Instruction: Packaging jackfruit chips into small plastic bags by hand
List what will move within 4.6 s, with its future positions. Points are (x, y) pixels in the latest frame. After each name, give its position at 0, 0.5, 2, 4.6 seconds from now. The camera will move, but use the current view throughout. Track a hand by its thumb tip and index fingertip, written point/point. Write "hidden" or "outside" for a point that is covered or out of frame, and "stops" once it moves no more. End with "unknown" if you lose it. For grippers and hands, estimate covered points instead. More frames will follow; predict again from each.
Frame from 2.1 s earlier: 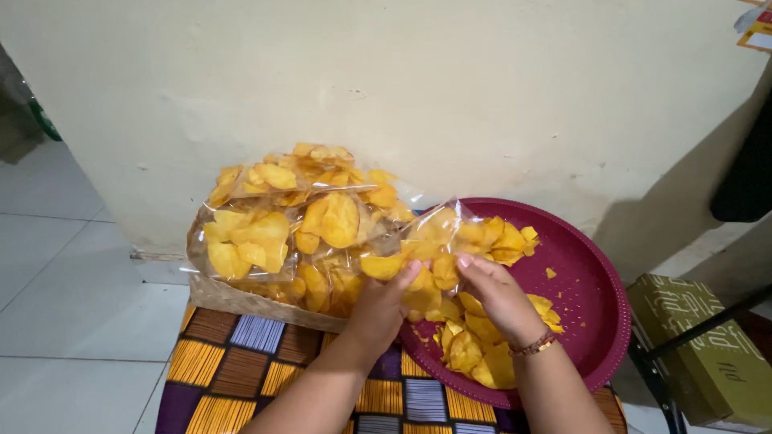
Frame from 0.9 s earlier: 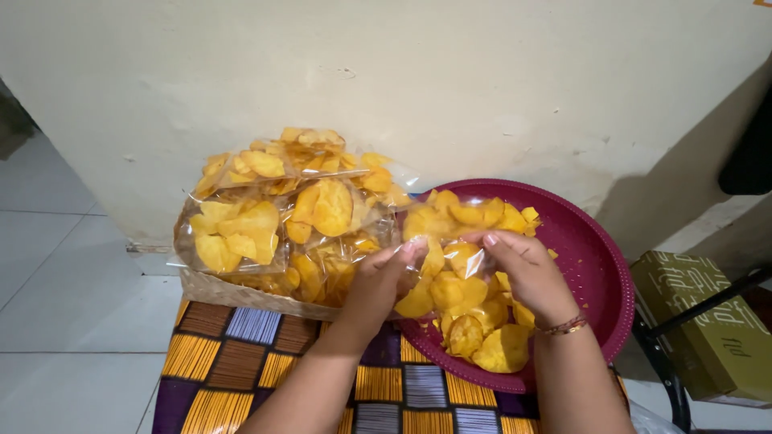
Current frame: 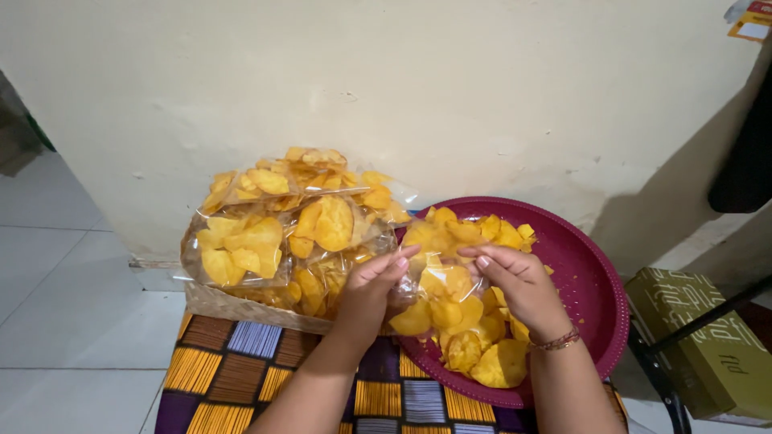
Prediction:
small clear plastic bag of chips: (439, 292) (442, 304) (423, 175) (381, 173)
left hand: (400, 261)/(413, 249) (396, 262)/(405, 263) (425, 288)/(432, 282) (432, 292)/(443, 291)
right hand: (483, 260)/(464, 248) (482, 266)/(470, 257) (462, 171)/(461, 169) outside

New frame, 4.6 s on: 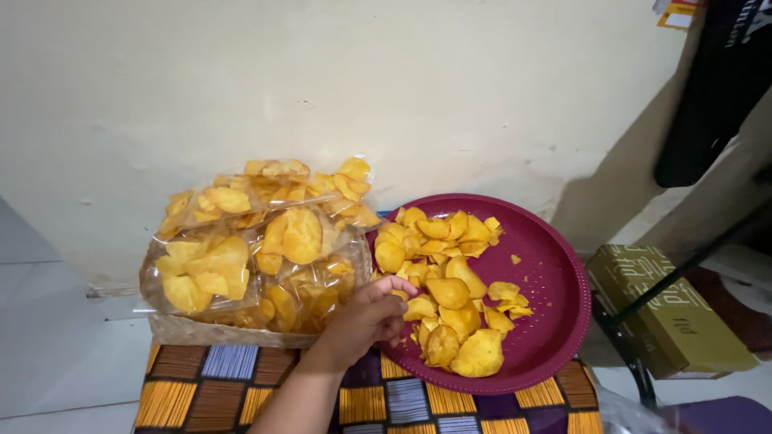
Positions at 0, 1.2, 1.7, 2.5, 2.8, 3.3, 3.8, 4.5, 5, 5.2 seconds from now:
small clear plastic bag of chips: hidden (393, 258) (422, 285) (417, 274) (416, 264) (412, 259) (417, 262) (419, 280) (414, 285) (413, 273)
large oval yellow chip: hidden hidden hidden hidden hidden (464, 230) (477, 230) (434, 255) (406, 294) (404, 291)
left hand: (405, 303)/(416, 300) (398, 276)/(405, 256) (403, 271)/(404, 263) (393, 277)/(401, 282) (378, 270)/(386, 271) (376, 270)/(379, 268) (385, 273)/(382, 267) (406, 287)/(396, 251) (386, 270)/(401, 251) (378, 270)/(392, 243)
right hand: (726, 401)/(740, 387) (403, 278)/(402, 262) (439, 242)/(438, 250) (460, 234)/(456, 238) (450, 287)/(449, 268) (483, 223)/(486, 212) (498, 217)/(506, 215) (453, 251)/(462, 240) (436, 287)/(432, 289) (457, 251)/(451, 248)

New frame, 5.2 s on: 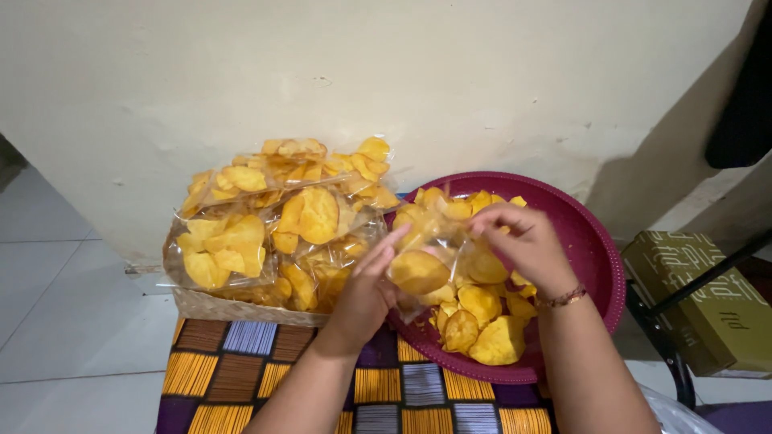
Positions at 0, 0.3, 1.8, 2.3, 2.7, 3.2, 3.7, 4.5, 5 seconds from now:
small clear plastic bag of chips: (428, 253) (416, 235) (418, 231) (420, 233) (419, 234) (417, 232) (422, 237) (422, 269) (404, 237)
large oval yellow chip: (419, 271) (407, 258) (406, 259) (408, 259) (408, 260) (405, 259) (411, 264) (429, 291) (402, 256)
oblong yellow chip: hidden hidden hidden hidden hidden hidden (472, 211) (406, 258) (361, 238)
left hand: (391, 248)/(407, 222) (387, 256)/(395, 217) (376, 252)/(391, 218) (377, 252)/(391, 218) (378, 252)/(393, 218) (377, 250)/(395, 219) (380, 251)/(401, 222) (422, 275)/(424, 277) (376, 237)/(389, 213)
right hand: (476, 232)/(470, 228) (459, 276)/(451, 268) (439, 300)/(436, 299) (427, 336)/(406, 305) (432, 322)/(407, 302) (456, 286)/(450, 278) (496, 214)/(500, 202) (443, 261)/(435, 255) (468, 274)/(455, 272)

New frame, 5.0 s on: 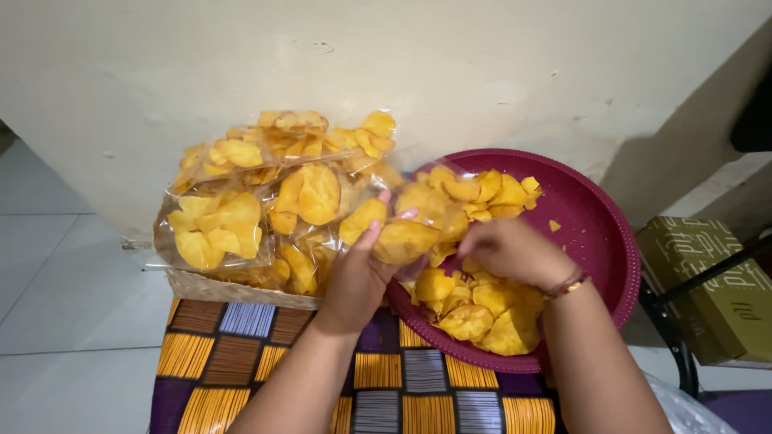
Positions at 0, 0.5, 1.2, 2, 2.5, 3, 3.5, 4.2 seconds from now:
small clear plastic bag of chips: (408, 221) (406, 223) (403, 222) (424, 232) (427, 243) (425, 232) (404, 223) (403, 223)
large oval yellow chip: (405, 241) (408, 244) (406, 242) (427, 259) (431, 271) (424, 264) (408, 245) (409, 244)
oblong yellow chip: (362, 221) (364, 224) (363, 221) (389, 232) (396, 238) (386, 229) (360, 221) (360, 221)
small round yellow chip: hidden hidden hidden (441, 217) (431, 230) hidden hidden hidden
left hand: (378, 221)/(393, 195) (378, 220)/(396, 204) (380, 220)/(396, 205) (409, 242)/(417, 229) (417, 248)/(424, 239) (409, 237)/(420, 222) (372, 224)/(383, 199) (378, 220)/(388, 191)
right hand: (474, 261)/(461, 258) (463, 328)/(437, 294) (454, 244)/(449, 243) (464, 222)/(464, 209) (454, 243)/(448, 231) (489, 200)/(484, 192) (450, 300)/(440, 298) (429, 292)/(422, 291)

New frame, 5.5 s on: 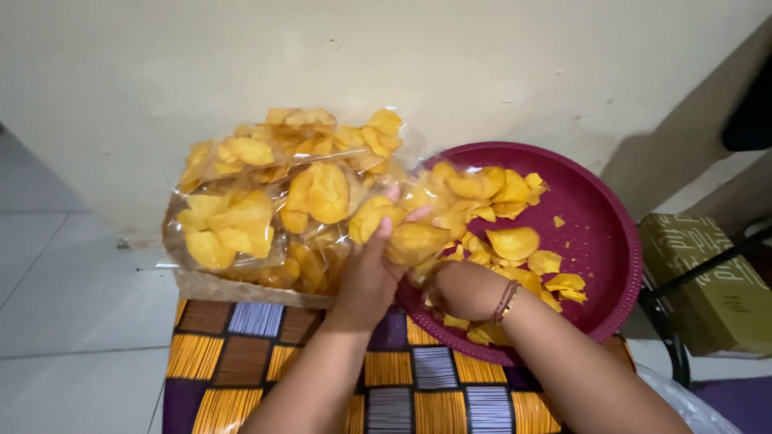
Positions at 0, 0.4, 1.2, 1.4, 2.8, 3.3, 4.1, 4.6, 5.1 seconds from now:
small clear plastic bag of chips: (410, 219) (411, 218) (415, 215) (414, 219) (417, 220) (416, 222) (415, 222) (424, 225) (437, 226)
round magenta plastic tray: (517, 253) (517, 253) (503, 275) stops
large oval yellow chip: (416, 241) (416, 241) (415, 239) (414, 241) (419, 242) (419, 243) (419, 244) (423, 250) (431, 258)
oblong yellow chip: (368, 218) (367, 216) (368, 213) (367, 216) (371, 217) (370, 217) (372, 218) (379, 223) (394, 225)
small yellow chip pieces: hidden hidden hidden hidden hidden hidden hidden (525, 310) (528, 252)
left hand: (388, 216)/(397, 199) (385, 222)/(397, 201) (384, 213)/(430, 205) (384, 216)/(428, 209) (387, 224)/(402, 200) (386, 222)/(404, 200) (392, 225)/(410, 202) (398, 224)/(410, 196) (415, 239)/(426, 215)
right hand: (440, 306)/(437, 302) (521, 278)/(503, 263) (602, 282)/(591, 278) (585, 244)/(590, 230) (516, 253)/(508, 253) (497, 342)/(486, 268) (539, 338)/(531, 280) (526, 314)/(520, 304) (542, 258)/(533, 249)

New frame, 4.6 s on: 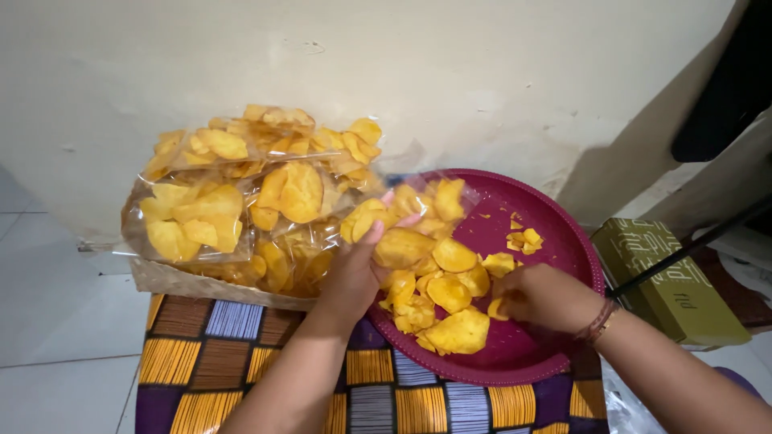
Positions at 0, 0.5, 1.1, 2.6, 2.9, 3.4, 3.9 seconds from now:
small clear plastic bag of chips: (404, 223) (416, 224) (422, 236) (419, 232) (404, 222) stops
large oval yellow chip: (403, 247) (410, 256) (423, 268) (420, 264) (404, 245) stops
oblong yellow chip: (361, 221) (375, 224) (390, 230) (384, 228) (362, 221) stops
small yellow chip pieces: (499, 307) (502, 251) (474, 197) (454, 207) hidden hidden hidden
left hand: (379, 222)/(391, 195) (395, 236)/(406, 214) (407, 239)/(413, 220) (406, 232)/(416, 220) (383, 218)/(392, 197) (380, 221)/(390, 196) (382, 216)/(398, 202)
right hand: (500, 310)/(495, 302) (515, 256)/(507, 248) (476, 210)/(485, 198) (479, 210)/(474, 181) (509, 253)/(502, 248) (499, 274)/(482, 255) (510, 281)/(504, 274)

